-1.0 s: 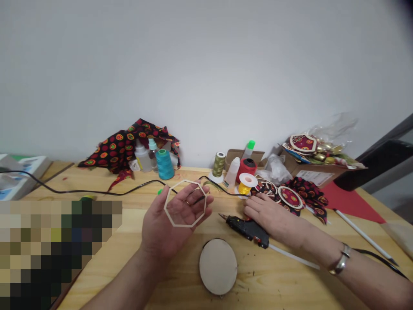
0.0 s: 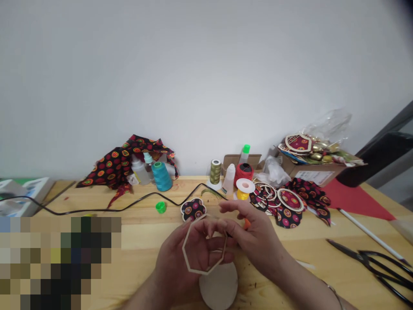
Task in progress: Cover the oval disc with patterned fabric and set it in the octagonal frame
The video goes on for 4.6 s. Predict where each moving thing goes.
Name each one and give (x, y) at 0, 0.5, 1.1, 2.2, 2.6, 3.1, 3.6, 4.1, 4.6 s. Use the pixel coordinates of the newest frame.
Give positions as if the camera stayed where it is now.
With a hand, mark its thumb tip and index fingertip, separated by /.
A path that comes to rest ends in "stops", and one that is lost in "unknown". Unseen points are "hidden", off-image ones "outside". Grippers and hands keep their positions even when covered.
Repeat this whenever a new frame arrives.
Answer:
octagonal wooden frame: (205, 245) (208, 249) (215, 242) (216, 244) stops
left hand: (198, 219)/(211, 233) (202, 224)/(214, 242) (210, 224)/(209, 215) (210, 226)/(212, 228) (210, 226)/(213, 230) stops
right hand: (222, 218)/(219, 208) (216, 223)/(214, 224) (223, 220)/(220, 223) (222, 224)/(220, 228) (223, 224)/(221, 229) (222, 224)/(221, 230) (222, 225)/(219, 232) stops

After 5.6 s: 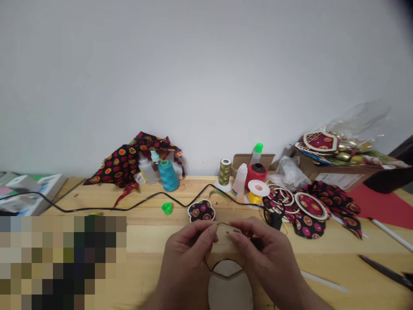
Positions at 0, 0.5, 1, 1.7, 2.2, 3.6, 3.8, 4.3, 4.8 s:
left hand: (220, 226)/(219, 228) (224, 230)/(223, 235) (221, 234)/(222, 239) (219, 237)/(223, 241) (219, 238)/(222, 242) (220, 238)/(223, 246) (220, 238)/(223, 245) (220, 237)/(223, 246) (218, 236)/(222, 239)
right hand: (232, 233)/(228, 228) (232, 232)/(232, 243) (235, 235)/(237, 251) (237, 239)/(241, 255) stops

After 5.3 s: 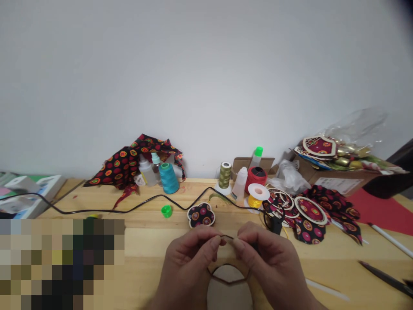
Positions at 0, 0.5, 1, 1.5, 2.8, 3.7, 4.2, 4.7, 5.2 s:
octagonal wooden frame: (228, 259) (229, 263) (229, 255) (233, 245) (231, 253) (228, 245) (228, 248) stops
left hand: (222, 238)/(224, 239) (220, 242)/(224, 245) (214, 229)/(223, 227) (220, 231)/(226, 242) (219, 231)/(223, 243) (224, 234)/(222, 225) (220, 236)/(224, 236) (222, 238)/(225, 242) (217, 228)/(220, 223)
right hand: (236, 241)/(238, 257) (238, 244)/(241, 259) (235, 235)/(238, 252) (242, 219)/(241, 240) (236, 270)/(237, 214) (240, 227)/(237, 233) (236, 233)/(236, 241) (236, 234)/(237, 244) (237, 231)/(236, 239)

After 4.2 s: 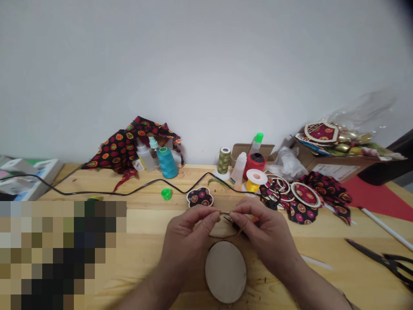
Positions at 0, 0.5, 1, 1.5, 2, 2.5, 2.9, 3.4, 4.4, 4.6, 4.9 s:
octagonal wooden frame: (225, 226) (225, 229) (225, 227) (226, 225) (226, 227) (226, 226) (225, 218) (219, 203) (216, 216) (215, 220) (226, 192)
left hand: (217, 215)/(221, 215) (220, 217)/(222, 220) (215, 208)/(218, 203) (219, 214)/(221, 213) (220, 215)/(222, 216) (220, 213)/(221, 212) (218, 211)/(221, 226) (216, 221)/(225, 219) (191, 197)/(200, 193) (193, 198)/(203, 196) (223, 225)/(224, 211)
right hand: (233, 212)/(232, 220) (233, 213)/(233, 222) (234, 211)/(232, 218) (234, 210)/(232, 216) (234, 210)/(233, 219) (234, 210)/(233, 217) (236, 207)/(232, 207) (240, 197)/(236, 213) unknown

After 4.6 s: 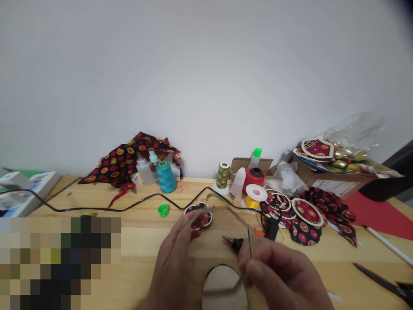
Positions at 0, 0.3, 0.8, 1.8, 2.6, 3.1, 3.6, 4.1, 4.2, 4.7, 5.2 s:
octagonal wooden frame: (214, 245) (225, 211) (220, 216) (219, 216) (220, 216) (219, 215) (218, 215) (220, 216) (224, 220) (226, 223) (214, 255)
left hand: (192, 217)/(202, 215) (222, 249)/(223, 232) (224, 240)/(223, 252) (224, 239)/(222, 250) (225, 240)/(222, 250) (224, 239)/(221, 250) (223, 239)/(220, 252) (226, 241)/(222, 255) (227, 242)/(224, 255) (225, 241)/(226, 248) (210, 224)/(215, 225)
right hand: (243, 251)/(244, 274) (241, 221)/(241, 239) (235, 226)/(235, 242) (224, 239)/(229, 252) (224, 240)/(230, 252) (224, 239)/(231, 252) (225, 237)/(227, 254) (246, 211)/(239, 226) (248, 209)/(242, 224) (243, 214)/(242, 226) (226, 235)/(234, 252)

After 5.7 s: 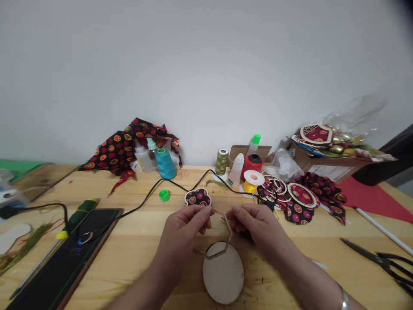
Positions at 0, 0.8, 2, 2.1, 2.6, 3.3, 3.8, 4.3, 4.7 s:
octagonal wooden frame: (210, 232) (212, 231) (211, 230) (210, 229) (209, 228) (205, 224) (205, 224) (206, 223) (213, 204)
left hand: (213, 207)/(214, 218) (214, 205)/(214, 216) (214, 205)/(213, 216) (212, 204)/(212, 214) (210, 202)/(209, 211) (202, 197)/(203, 203) (204, 199)/(204, 206) (205, 200)/(206, 207) (191, 189)/(205, 195)
right hand: (227, 206)/(227, 225) (227, 215)/(226, 223) (228, 216)/(229, 223) (229, 218)/(229, 225) (206, 299)/(190, 296) (217, 225)/(223, 239) (219, 224)/(224, 239) (222, 225)/(227, 240) (233, 217)/(229, 218)

